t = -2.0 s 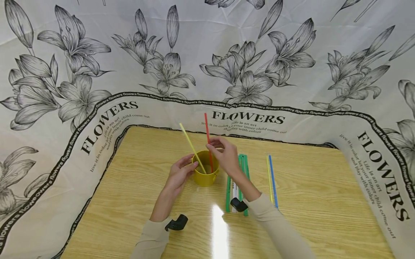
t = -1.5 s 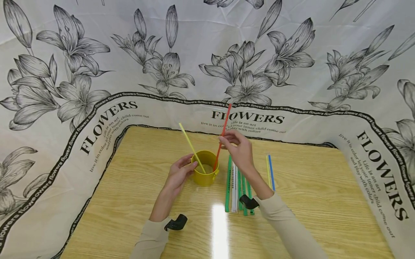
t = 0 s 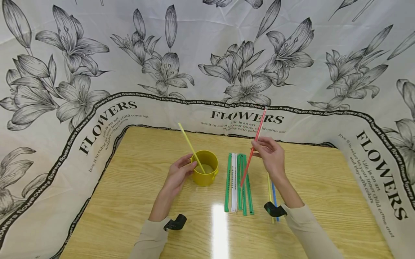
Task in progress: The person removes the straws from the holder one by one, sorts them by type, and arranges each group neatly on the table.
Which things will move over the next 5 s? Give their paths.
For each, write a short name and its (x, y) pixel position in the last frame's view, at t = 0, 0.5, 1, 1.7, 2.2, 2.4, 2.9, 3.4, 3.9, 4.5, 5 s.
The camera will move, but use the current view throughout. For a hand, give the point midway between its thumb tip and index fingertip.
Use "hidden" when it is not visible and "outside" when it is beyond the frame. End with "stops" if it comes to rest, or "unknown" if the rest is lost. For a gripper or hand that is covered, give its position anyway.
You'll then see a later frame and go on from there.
red plastic straw: (254, 147) (261, 157) (272, 167) (285, 179) (283, 185) (281, 186) (277, 188) stops
right hand: (260, 141) (268, 149) (277, 157) (288, 167) (286, 173) (284, 174) (280, 175) (279, 170) (278, 161) (269, 152) (257, 144)

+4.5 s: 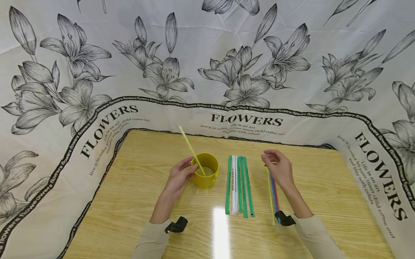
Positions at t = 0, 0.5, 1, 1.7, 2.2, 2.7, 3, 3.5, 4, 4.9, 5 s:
yellow plastic straw: (193, 151) (193, 151) (193, 151) (193, 151) (193, 151) (193, 151) (193, 151) (207, 145) (219, 141) (237, 145) (239, 147)
right hand: (269, 153) (256, 146) (240, 145) (219, 147) (206, 150) (200, 151) (200, 152) (212, 145) (226, 137) (244, 139) (247, 140)

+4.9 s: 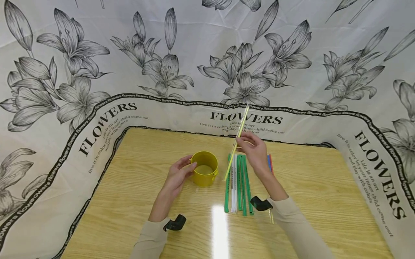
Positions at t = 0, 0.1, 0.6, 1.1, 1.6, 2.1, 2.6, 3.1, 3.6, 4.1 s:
red plastic straw: (272, 167) (272, 167) (272, 167) (272, 167) (272, 167) (272, 167) (272, 167) (272, 167) (272, 167) (276, 189)
yellow plastic straw: (237, 143) (239, 145) (249, 152) (258, 159) (265, 167) (273, 174) (279, 180) (284, 185) (282, 189) (279, 190)
right hand: (244, 137) (246, 138) (256, 146) (265, 152) (272, 159) (280, 166) (286, 171) (289, 175) (285, 180) (283, 180)

